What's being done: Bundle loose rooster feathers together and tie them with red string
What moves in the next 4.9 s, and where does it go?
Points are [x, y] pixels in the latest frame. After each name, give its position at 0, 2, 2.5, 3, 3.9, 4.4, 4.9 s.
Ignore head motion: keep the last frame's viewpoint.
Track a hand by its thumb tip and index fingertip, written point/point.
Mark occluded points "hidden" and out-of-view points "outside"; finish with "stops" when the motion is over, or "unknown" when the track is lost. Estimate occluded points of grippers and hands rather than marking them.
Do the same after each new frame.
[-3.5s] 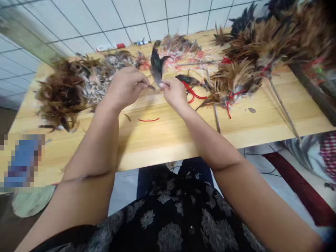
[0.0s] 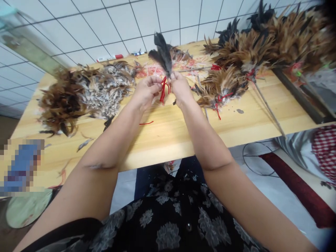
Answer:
bunch of long black feathers: hidden [176, 56] [124, 96] [138, 86] [124, 104] [132, 97] [130, 85]
bunch of red strings: [164, 90] hidden [193, 88] stops

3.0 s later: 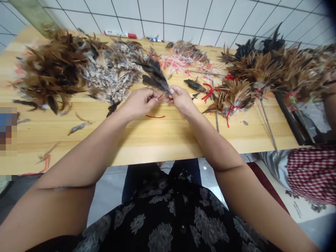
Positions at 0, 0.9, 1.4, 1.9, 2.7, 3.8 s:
bunch of long black feathers: [155, 76] [138, 91] [146, 86] [149, 72] [152, 70] [155, 69]
short piece of red string: [159, 97] hidden hidden [159, 95] [163, 88] [159, 95]
left hand: [155, 102]/[159, 102] [149, 95]/[146, 92] [166, 108]/[162, 110] [160, 93]/[154, 96] [163, 93]/[159, 91] [163, 97]/[160, 96]
right hand: [165, 88]/[168, 95] [153, 94]/[160, 103] [164, 97]/[165, 101] [161, 89]/[165, 96] [156, 101]/[162, 98] [155, 103]/[162, 96]

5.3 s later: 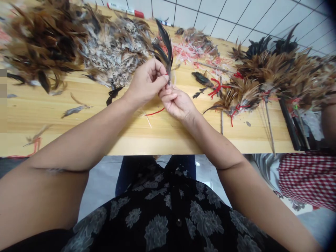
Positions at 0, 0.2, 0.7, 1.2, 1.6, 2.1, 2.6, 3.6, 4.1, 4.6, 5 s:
bunch of long black feathers: [165, 52] [164, 50] [166, 53] [165, 51] [166, 61] [165, 59] [169, 54] [153, 63] [157, 60] [161, 57] [165, 59]
short piece of red string: [167, 77] [164, 82] [168, 78] [166, 79] [165, 82] [165, 87] [174, 84] [168, 92] [168, 92] [165, 84] [166, 87]
left hand: [170, 78]/[162, 75] [169, 71]/[158, 74] [171, 79]/[161, 75] [165, 82]/[158, 74] [164, 78]/[160, 75] [170, 88]/[160, 81] [176, 83]/[165, 75] [164, 91]/[169, 88] [162, 89]/[166, 89] [173, 80]/[165, 79] [170, 87]/[165, 84]
right hand: [160, 86]/[166, 80] [160, 89]/[168, 82] [161, 84]/[167, 84] [160, 86]/[168, 86] [161, 83]/[166, 84] [159, 85]/[164, 88] [163, 79]/[171, 82] [162, 85]/[164, 88] [165, 89]/[163, 90] [166, 87]/[169, 89] [167, 87]/[170, 89]

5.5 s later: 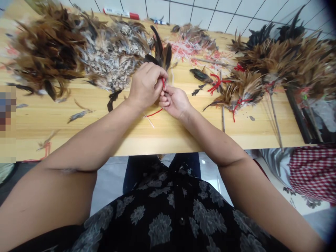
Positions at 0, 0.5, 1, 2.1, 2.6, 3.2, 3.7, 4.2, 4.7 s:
bunch of long black feathers: [160, 55] [170, 68] [169, 72] [167, 74] [163, 73] [163, 79] [164, 77] [163, 71] [162, 81]
left hand: [167, 79]/[162, 78] [168, 86]/[166, 83] [170, 83]/[166, 75] [170, 88]/[163, 83] [170, 84]/[160, 79] [165, 82]/[158, 81] [170, 81]/[155, 78] [169, 80]/[155, 80] [164, 77]/[153, 76]
right hand: [160, 86]/[165, 89] [158, 87]/[164, 90] [155, 86]/[157, 93] [162, 85]/[167, 88] [154, 81]/[163, 84] [167, 84]/[166, 87] [171, 87]/[170, 91] [161, 92]/[166, 90] [169, 87]/[171, 95]

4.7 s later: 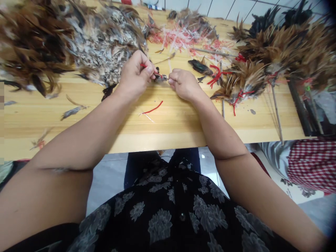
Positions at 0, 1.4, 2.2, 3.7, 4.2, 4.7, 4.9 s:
bunch of long black feathers: [159, 74] [159, 41] [210, 61] hidden hidden [202, 16] [202, 16]
short piece of red string: [161, 76] [146, 75] hidden hidden hidden hidden hidden
small green-black feather bundle: [200, 67] [200, 67] [202, 70] hidden hidden [199, 21] [199, 21]
left hand: [161, 69]/[149, 68] [156, 77]/[136, 73] [192, 76]/[194, 72] unknown
right hand: [166, 80]/[169, 89] [161, 89]/[148, 88] [158, 88]/[151, 84] [157, 90]/[147, 90] [157, 91]/[148, 89] [161, 91]/[151, 88] [171, 80]/[163, 80]

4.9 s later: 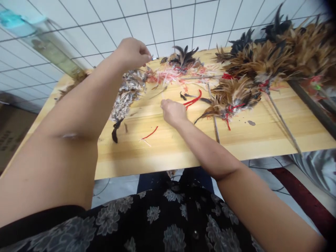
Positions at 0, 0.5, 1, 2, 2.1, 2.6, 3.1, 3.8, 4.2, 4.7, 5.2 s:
single narrow black feather: [116, 130] [116, 130] [120, 125] [140, 105] [130, 113] [89, 103] hidden hidden hidden hidden [76, 135]
small brown feather: hidden hidden hidden hidden hidden hidden [102, 112] [131, 104] [147, 112] [141, 108] [142, 105]
left hand: [148, 59]/[148, 62] [109, 113]/[115, 113] [118, 128]/[123, 126] [132, 119]/[133, 120] [140, 119]/[141, 119] [120, 100]/[113, 103] [96, 116]/[94, 113] [128, 103]/[117, 106] [146, 118]/[141, 113] [143, 120]/[138, 117] [151, 116]/[140, 117]
right hand: [165, 107]/[160, 107] [174, 102]/[173, 100] [169, 103]/[168, 98] [151, 110]/[150, 116] [149, 115]/[147, 117] [153, 118]/[149, 110] [156, 118]/[156, 118] [142, 119]/[143, 117] [143, 111]/[141, 112] [143, 115]/[143, 115] [139, 117]/[148, 120]

